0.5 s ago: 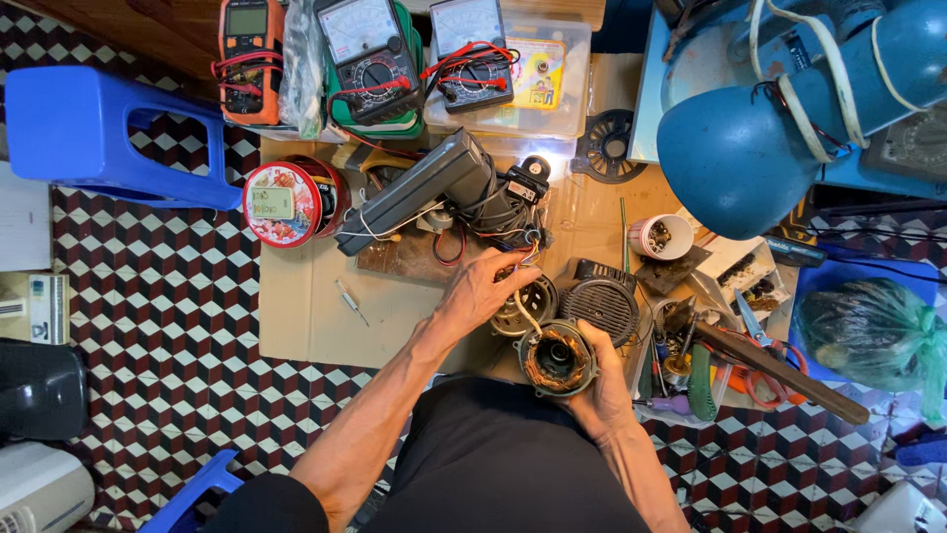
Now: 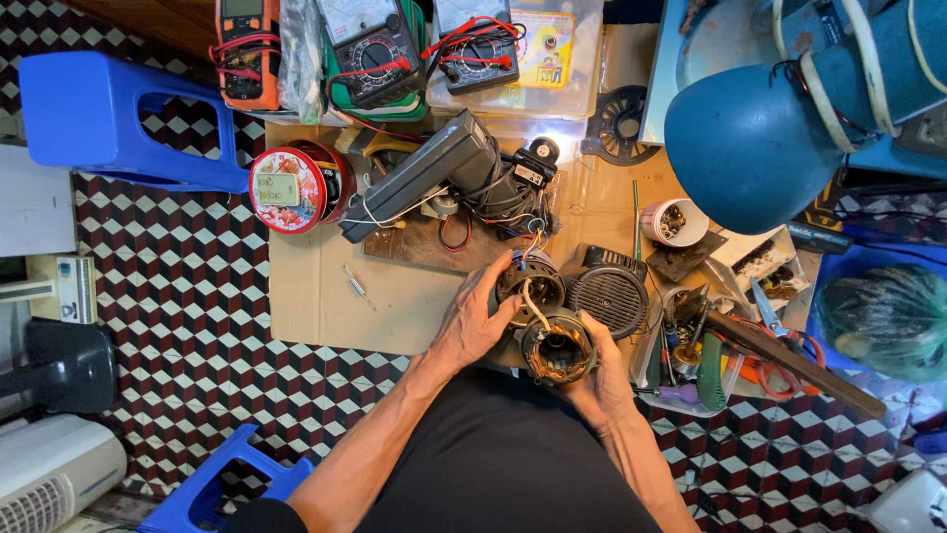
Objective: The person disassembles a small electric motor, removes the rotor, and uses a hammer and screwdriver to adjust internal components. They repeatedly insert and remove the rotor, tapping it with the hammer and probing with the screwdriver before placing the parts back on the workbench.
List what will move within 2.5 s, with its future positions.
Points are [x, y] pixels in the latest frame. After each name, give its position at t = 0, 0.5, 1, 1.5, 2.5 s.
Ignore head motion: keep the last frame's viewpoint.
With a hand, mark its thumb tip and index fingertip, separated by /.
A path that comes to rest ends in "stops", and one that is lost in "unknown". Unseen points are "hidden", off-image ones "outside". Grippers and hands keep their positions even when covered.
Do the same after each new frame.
motor stator with copper windings: [558, 349] [565, 364] [531, 349] [525, 334] [514, 267]
round metal motor end housing: [530, 289] [512, 313] [480, 294] [465, 290] hidden
dark grey plastic fan stand with wires: [432, 173] [432, 173] [432, 173] [417, 187] [451, 182]
left hand: [517, 297]/[507, 250] [495, 300]/[503, 269] [471, 263]/[462, 251] [454, 248]/[437, 204] [523, 303]/[504, 234]
right hand: [587, 314]/[560, 317] [596, 338]/[552, 322] [561, 325]/[514, 309] [555, 307]/[507, 296] [565, 261]/[525, 256]

